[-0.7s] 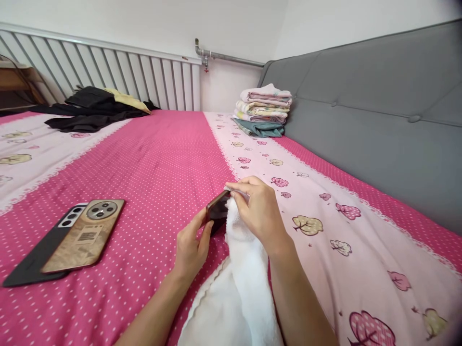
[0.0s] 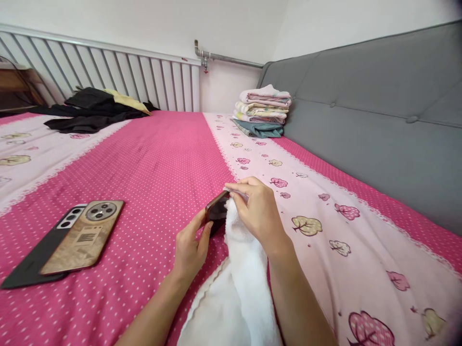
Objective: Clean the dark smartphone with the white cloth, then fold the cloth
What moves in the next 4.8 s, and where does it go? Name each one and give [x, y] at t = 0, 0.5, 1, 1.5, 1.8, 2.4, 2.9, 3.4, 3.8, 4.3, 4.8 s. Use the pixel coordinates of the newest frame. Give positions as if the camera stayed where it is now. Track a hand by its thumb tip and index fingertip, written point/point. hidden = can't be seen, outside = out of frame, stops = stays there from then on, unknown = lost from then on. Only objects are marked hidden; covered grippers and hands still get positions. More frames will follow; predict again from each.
dark smartphone: [217, 209] [209, 212] [207, 221] [207, 221] [207, 221] [207, 221] [207, 221] [214, 218] [216, 211] [220, 214] [214, 218]
white cloth: [236, 289] [233, 293] [230, 297] [231, 297] [231, 297] [231, 297] [231, 298] [234, 295] stops
small grayish wipe: [235, 192] [217, 202] [205, 209] [205, 208] [205, 208] [205, 208] [208, 206] [220, 198] [232, 188] [242, 191] [231, 201]
left hand: [211, 224]/[210, 207] [208, 224]/[208, 205] [204, 227]/[210, 209] [204, 227]/[210, 209] [204, 226]/[210, 209] [204, 228]/[210, 210] [205, 226]/[209, 209] [214, 229]/[219, 217] [206, 223]/[212, 218] [207, 221]/[211, 213] [208, 223]/[208, 213]
right hand: [235, 192]/[224, 184] [219, 201]/[205, 194] [210, 208]/[196, 203] [211, 208]/[197, 203] [211, 208]/[197, 204] [211, 209]/[198, 205] [214, 207]/[199, 196] [224, 199]/[213, 199] [233, 191]/[223, 185] [241, 195]/[242, 186] [230, 199]/[227, 200]

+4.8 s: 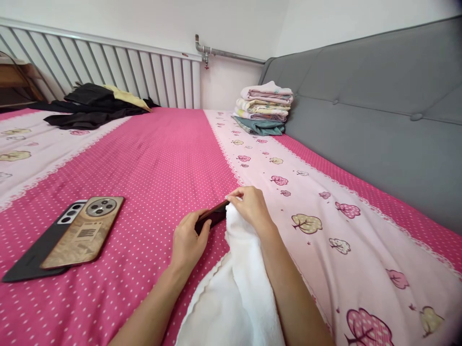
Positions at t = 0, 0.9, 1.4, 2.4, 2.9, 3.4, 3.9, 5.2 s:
dark smartphone: [214, 215] [214, 214] [209, 217] [210, 214] [197, 221] [200, 219] [214, 198] [199, 214]
white cloth: [235, 289] [235, 288] [233, 291] [238, 280] [224, 300] [224, 299] [219, 306] [223, 299]
small grayish wipe: [231, 198] [238, 194] [227, 198] [263, 164] [202, 202] [206, 194] [177, 214] [202, 197]
left hand: [208, 220]/[208, 210] [207, 220]/[203, 208] [200, 227]/[198, 221] [202, 218]/[194, 200] [204, 225]/[208, 218] [205, 223]/[206, 218] [196, 223]/[193, 240] [201, 218]/[201, 213]
right hand: [229, 196]/[227, 198] [237, 194]/[234, 194] [226, 198]/[223, 198] [269, 169]/[265, 161] [207, 201]/[200, 202] [210, 196]/[204, 194] [179, 220]/[172, 222] [211, 198]/[199, 194]

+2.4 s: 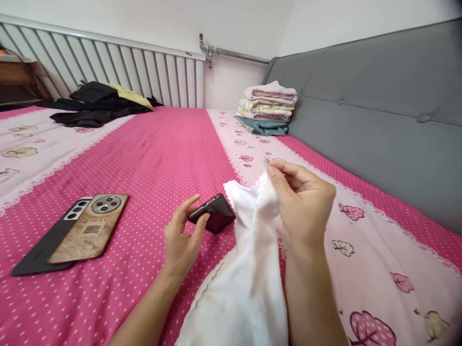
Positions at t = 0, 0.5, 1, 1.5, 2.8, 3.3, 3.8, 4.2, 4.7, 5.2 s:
dark smartphone: [214, 213] [201, 220] [204, 218] [218, 197] [203, 213] [204, 206] [201, 201] [200, 198] [205, 203] [208, 204]
white cloth: [243, 279] [228, 298] [228, 297] [222, 304] [227, 297] [229, 289] [228, 290] [228, 292] [229, 286] [228, 292]
small grayish wipe: [268, 163] [206, 201] [210, 193] [182, 212] [206, 196] [213, 185] [206, 192] [200, 203] [213, 185] [210, 185]
left hand: [205, 216]/[198, 199] [207, 224]/[211, 217] [208, 222]/[209, 217] [200, 222]/[197, 238] [205, 217]/[204, 212] [207, 216]/[205, 207] [203, 214]/[204, 210] [197, 212]/[204, 215] [202, 216]/[206, 226] [201, 215]/[204, 223]
right hand: [274, 169]/[270, 161] [212, 200]/[204, 201] [214, 195]/[208, 193] [184, 218]/[176, 220] [215, 197]/[203, 192] [217, 193]/[212, 181] [208, 199]/[205, 193] [202, 206]/[200, 203] [215, 189]/[213, 185] [222, 196]/[216, 197]

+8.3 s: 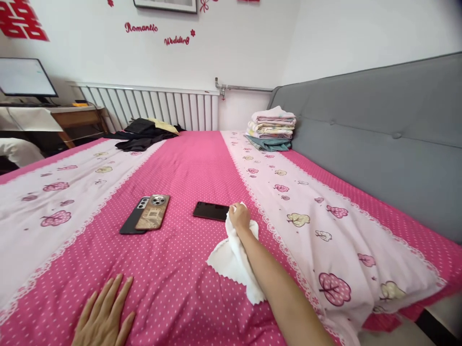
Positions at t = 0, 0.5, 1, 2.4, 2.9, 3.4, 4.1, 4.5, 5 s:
dark smartphone: [212, 211] [212, 211] [212, 211] [212, 213] [213, 202] [214, 192] [198, 204] [202, 205] [210, 209]
white cloth: [234, 257] [235, 258] [236, 254] [236, 254] [236, 243] [236, 232] [238, 185] [224, 170] [228, 189]
small grayish wipe: hidden hidden hidden hidden hidden hidden [248, 137] [229, 170] [226, 180]
left hand: [132, 314]/[130, 281] [133, 311]/[130, 279] [136, 304]/[134, 275] [140, 300]/[137, 272] [150, 279]/[150, 266] [204, 191]/[211, 192] [182, 193]/[203, 190] [189, 194]/[210, 193] [199, 195]/[219, 198]
right hand: [233, 207]/[232, 208] [229, 209]/[232, 208] [222, 217]/[233, 210] [220, 223]/[230, 207] unknown

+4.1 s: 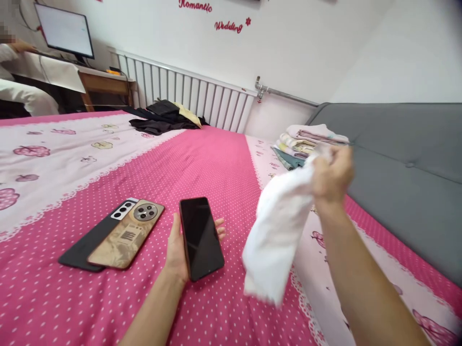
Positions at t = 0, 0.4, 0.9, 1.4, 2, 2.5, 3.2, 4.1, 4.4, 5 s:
dark smartphone: [201, 237] [207, 241] [219, 253] [222, 259] [214, 255] [224, 264] [222, 261] [219, 255] [222, 263] [221, 264]
white cloth: [278, 231] [263, 201] [255, 228] [264, 225] stops
small grayish wipe: [323, 154] [270, 202] [253, 209] [232, 226] [202, 243] [225, 215] [221, 214] [232, 213] [225, 216] [218, 223]
left hand: [181, 214]/[215, 217] [192, 217]/[224, 225] [207, 223]/[237, 237] [218, 226]/[237, 229] [201, 222]/[215, 237] [219, 230]/[241, 238] [215, 227]/[238, 232] [207, 225]/[236, 239] [214, 229]/[242, 244] [215, 230]/[235, 237]
right hand: [318, 160]/[314, 156] [261, 202]/[259, 200] [249, 206]/[248, 206] [228, 223]/[224, 223] [211, 244]/[203, 245] [232, 220]/[225, 214] [230, 222]/[221, 213] [238, 218]/[231, 211] [235, 220]/[225, 214] [228, 226]/[216, 221]

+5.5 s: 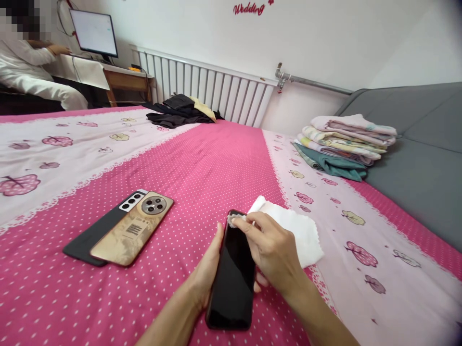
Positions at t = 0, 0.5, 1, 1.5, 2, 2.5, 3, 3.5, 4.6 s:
small grayish wipe: [234, 220] [236, 221] [240, 216] [238, 216] [236, 217] [231, 227] [221, 245] [218, 251] [241, 217]
left hand: [225, 227]/[259, 246] [227, 228]/[266, 281] [224, 228]/[267, 288] [226, 226]/[266, 279] [225, 227]/[266, 270] [226, 228]/[260, 263] [222, 226]/[235, 247] [218, 225]/[227, 248] [228, 230]/[261, 260]
right hand: [248, 227]/[233, 219] [252, 226]/[236, 221] [255, 222]/[239, 217] [252, 225]/[234, 216] [245, 225]/[237, 217] [241, 231]/[229, 228] [231, 250]/[218, 248] [229, 254]/[216, 253] [245, 226]/[237, 218]

